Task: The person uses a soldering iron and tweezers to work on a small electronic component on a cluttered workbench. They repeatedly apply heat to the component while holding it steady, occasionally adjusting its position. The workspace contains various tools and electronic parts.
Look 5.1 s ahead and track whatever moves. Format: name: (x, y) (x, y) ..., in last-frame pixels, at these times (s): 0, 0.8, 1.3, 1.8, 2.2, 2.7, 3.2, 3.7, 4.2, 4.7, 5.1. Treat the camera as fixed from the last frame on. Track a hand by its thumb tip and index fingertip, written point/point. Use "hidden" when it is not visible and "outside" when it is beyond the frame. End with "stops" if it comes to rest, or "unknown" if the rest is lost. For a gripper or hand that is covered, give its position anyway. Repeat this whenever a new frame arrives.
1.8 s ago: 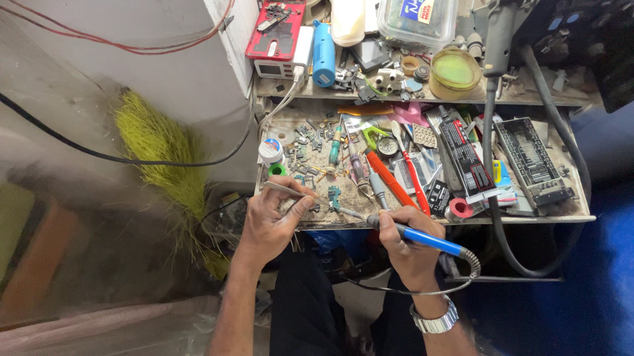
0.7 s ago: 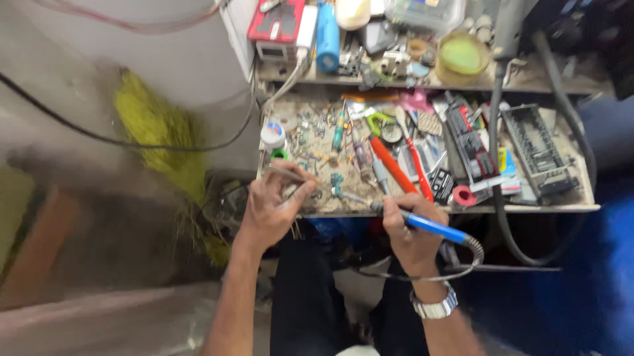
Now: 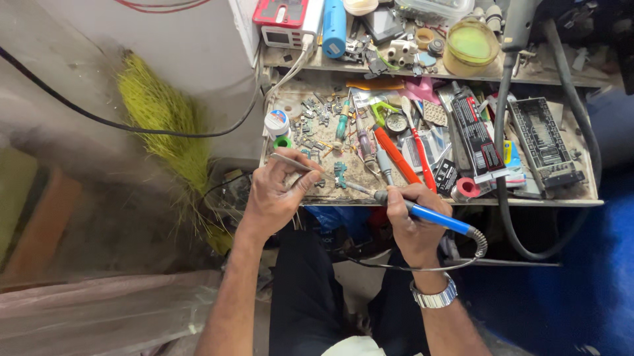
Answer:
metal tweezers: (303, 167) (305, 167) (304, 167) (304, 167) (303, 168) (303, 168) (295, 166) (324, 198) (383, 225) (301, 165) (306, 169)
left hand: (317, 175)/(304, 163) (319, 175)/(306, 164) (319, 174)/(306, 164) (318, 175)/(306, 164) (318, 175)/(307, 164) (318, 175)/(305, 163) (315, 172)/(304, 161) (336, 206)/(325, 191) (382, 235)/(380, 218) (314, 173)/(307, 160) (322, 176)/(315, 167)

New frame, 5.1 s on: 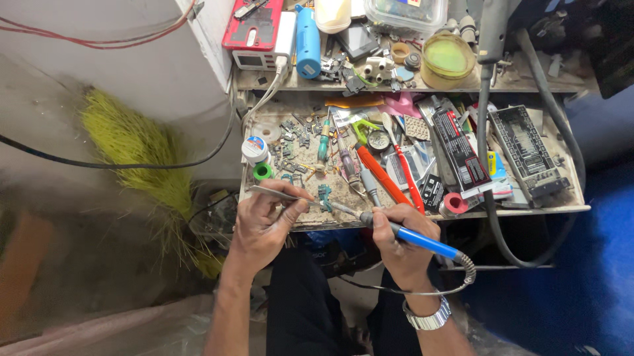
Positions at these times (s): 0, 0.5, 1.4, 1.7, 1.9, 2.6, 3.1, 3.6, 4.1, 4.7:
blue-handled soldering iron: (398, 231) (409, 237) (409, 245) (401, 232) (399, 231) (398, 232) (398, 232) (407, 231) (505, 250) (538, 264)
metal tweezers: (287, 197) (281, 196) (279, 192) (283, 194) (284, 194) (282, 193) (283, 193) (330, 208) (456, 213) (483, 221)
left hand: (304, 203)/(296, 194) (301, 202)/(296, 191) (298, 197)/(292, 189) (300, 199)/(292, 191) (300, 199)/(292, 190) (300, 198)/(291, 188) (301, 198)/(291, 188) (340, 205)/(337, 194) (366, 168)/(368, 154) (290, 113)/(292, 113)
right hand: (375, 212)/(380, 212) (393, 215)/(395, 216) (391, 226)/(390, 225) (380, 214)/(382, 214) (378, 214)/(379, 213) (374, 214)/(378, 211) (375, 213)/(377, 210) (386, 237)/(395, 196) (473, 222)/(490, 213) (502, 232)/(520, 221)

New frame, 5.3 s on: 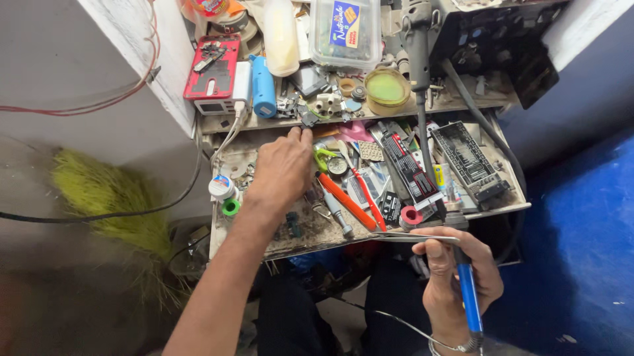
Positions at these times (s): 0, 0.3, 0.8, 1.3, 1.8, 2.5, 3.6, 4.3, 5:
blue-handled soldering iron: (464, 265) (463, 262) (479, 261) (412, 276) (361, 261) (360, 246) (354, 250) stops
metal tweezers: (414, 237) (413, 236) (431, 231) (353, 251) (234, 236) (243, 231) (248, 233) stops
clear plastic bag with orange strip: (323, 133) (311, 145) (308, 153) (296, 167) stops
left hand: (300, 155)/(301, 139) (296, 159)/(295, 159) (332, 185)/(337, 173) (345, 267)/(349, 240) (256, 235)/(257, 220) (265, 232)/(257, 224) (268, 234)/(262, 226) stops
right hand: (430, 242)/(448, 229) (431, 241)/(446, 227) (452, 239)/(465, 231) (381, 252)/(392, 244) (335, 254)/(341, 229) (337, 240)/(337, 230) (328, 243)/(329, 233) (333, 248)/(336, 234) (333, 250)/(332, 235)

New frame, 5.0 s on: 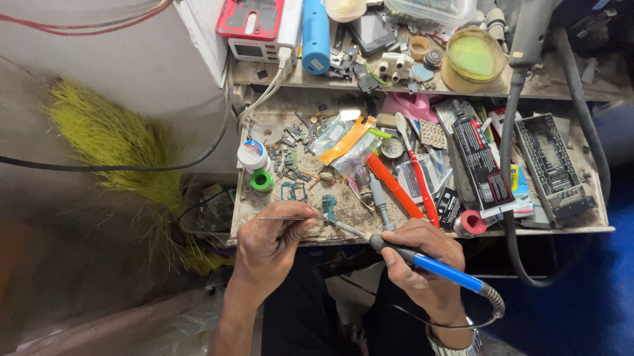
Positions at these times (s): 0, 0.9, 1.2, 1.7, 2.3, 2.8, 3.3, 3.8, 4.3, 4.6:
blue-handled soldering iron: (415, 259) (416, 259) (414, 259) (414, 259) (413, 258) (413, 258) (414, 258) (413, 257) (415, 252) (417, 240)
right hand: (386, 250)/(388, 233) (385, 248)/(389, 233) (384, 248)/(388, 231) (384, 247)/(388, 232) (383, 247)/(389, 230) (384, 246)/(389, 231) (383, 246)/(389, 230) (383, 246)/(388, 231) (387, 240)/(391, 228) (392, 234)/(393, 212)

